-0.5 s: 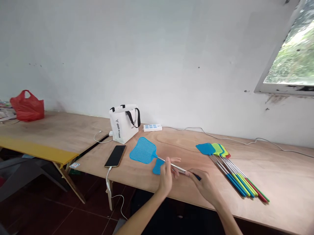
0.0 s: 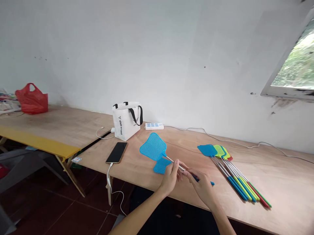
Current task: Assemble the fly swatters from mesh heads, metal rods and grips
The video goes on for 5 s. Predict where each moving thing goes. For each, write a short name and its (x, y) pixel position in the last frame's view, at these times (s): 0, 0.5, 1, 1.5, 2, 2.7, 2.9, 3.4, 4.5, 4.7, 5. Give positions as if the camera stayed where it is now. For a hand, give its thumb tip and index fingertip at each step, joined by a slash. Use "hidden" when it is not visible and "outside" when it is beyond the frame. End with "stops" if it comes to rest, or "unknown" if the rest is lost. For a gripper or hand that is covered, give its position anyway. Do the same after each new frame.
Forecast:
blue telescopic fly swatter: (170, 159) (168, 156) (165, 152) (163, 154) (164, 154) (170, 162) (171, 163) (170, 157) (182, 163) stops
blue telescopic fly swatter: (182, 172) (182, 172) (182, 172) (182, 172) (182, 172) (182, 172) (182, 172) (182, 172) (182, 172) (180, 173) (179, 162)
left hand: (179, 160)/(188, 168) (162, 147)/(167, 156) (135, 136)/(139, 144) (135, 137)/(138, 144) (136, 138)/(141, 145) (173, 159)/(180, 167) (178, 162)/(186, 170) (177, 156)/(181, 161) (177, 172)/(181, 172) (178, 171)/(180, 172) (189, 173)/(189, 183)
right hand: (185, 172)/(183, 177) (190, 170)/(190, 177) (209, 169)/(208, 174) (205, 174)/(204, 178) (205, 172)/(204, 175) (185, 171)/(180, 174) (184, 171)/(179, 175) (184, 170)/(180, 170) (189, 173)/(188, 173) (187, 174)/(188, 176) (192, 168)/(191, 171)

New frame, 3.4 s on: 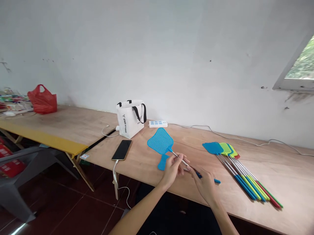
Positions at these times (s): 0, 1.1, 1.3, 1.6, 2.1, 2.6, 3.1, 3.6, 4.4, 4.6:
blue telescopic fly swatter: (175, 155) (187, 161) stops
blue telescopic fly swatter: (187, 170) (187, 170) (185, 171) (183, 159) (180, 156) (172, 151) (168, 152) (169, 152) (165, 148) (165, 148)
left hand: (181, 153)/(186, 159) (182, 169)/(186, 170) (183, 169)/(185, 169) (194, 171)/(194, 181) (179, 153)/(184, 156) (159, 140)/(162, 144) (151, 140)/(158, 141) (154, 139)/(161, 143) (147, 135)/(151, 144) (147, 135)/(151, 144)
right hand: (189, 168)/(185, 167) (194, 170)/(193, 171) (192, 172)/(193, 174) (197, 165)/(195, 168) (189, 167)/(185, 167) (200, 168)/(198, 174) (196, 168)/(193, 170) (197, 168)/(194, 171) (203, 166)/(203, 173) (204, 167)/(207, 176)

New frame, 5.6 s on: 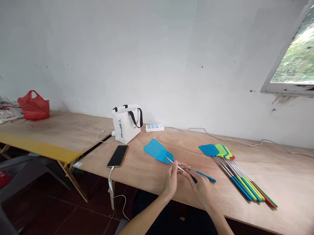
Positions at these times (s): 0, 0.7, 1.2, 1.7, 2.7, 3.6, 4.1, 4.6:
blue telescopic fly swatter: (172, 162) (170, 160) (173, 162) (163, 155) (162, 156) (168, 155) (171, 162) (172, 162)
left hand: (177, 160)/(186, 167) (173, 157)/(180, 164) (178, 160)/(185, 170) (152, 146)/(155, 154) (129, 143)/(137, 143) (152, 145)/(158, 151) (177, 161)/(184, 165) (172, 155)/(177, 160)
right hand: (185, 173)/(180, 171) (186, 174)/(181, 173) (185, 173)/(181, 178) (202, 169)/(201, 176) (210, 170)/(207, 171) (206, 169)/(203, 171) (187, 171)/(181, 171) (182, 173)/(183, 181)

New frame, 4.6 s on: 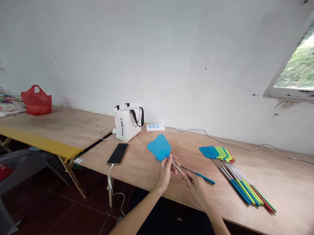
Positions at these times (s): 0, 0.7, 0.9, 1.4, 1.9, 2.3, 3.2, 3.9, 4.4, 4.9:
blue telescopic fly swatter: (173, 163) (174, 161) (173, 161) (168, 155) (166, 155) (174, 163) (176, 167) (178, 167) (179, 170) (179, 170)
left hand: (173, 155)/(177, 160) (178, 159)/(183, 169) (176, 158)/(181, 168) (151, 143)/(152, 151) (147, 143)/(154, 149) (176, 159)/(184, 167) (180, 165)/(184, 174) (187, 180)/(191, 181) (175, 175)/(183, 172) (177, 172)/(179, 167)
right hand: (182, 173)/(182, 182) (185, 173)/(181, 177) (186, 173)/(183, 178) (208, 170)/(207, 175) (210, 173)/(207, 177) (192, 173)/(189, 178) (190, 173)/(189, 174) (190, 173)/(188, 175) (193, 177)/(183, 169) (194, 175)/(186, 168)

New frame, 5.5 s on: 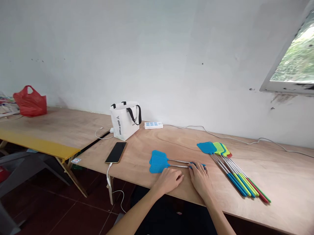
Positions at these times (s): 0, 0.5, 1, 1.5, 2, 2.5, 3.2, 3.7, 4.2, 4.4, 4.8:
right hand: (191, 169)/(188, 166) (190, 169)/(187, 167) (187, 169)/(184, 169) (185, 173)/(181, 173) (186, 172)/(180, 172) stops

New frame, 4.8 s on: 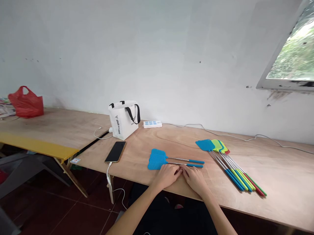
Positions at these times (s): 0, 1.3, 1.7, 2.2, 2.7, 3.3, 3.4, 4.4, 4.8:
blue telescopic fly swatter: (177, 159) (204, 159) (213, 159) (213, 161) stops
blue telescopic fly swatter: (175, 164) (202, 160) (210, 159) (210, 162) stops
left hand: (181, 170)/(179, 174) (181, 171)/(177, 177) (181, 171)/(177, 178) (181, 171)/(177, 177) (181, 171)/(177, 177) (181, 172)/(183, 167) stops
right hand: (184, 170)/(179, 168) (209, 165)/(209, 169) (215, 165)/(214, 163) (187, 168)/(183, 162) (187, 168)/(182, 162) (186, 168)/(182, 162) (186, 169)/(182, 162) (185, 169)/(181, 161) (192, 167)/(194, 159)

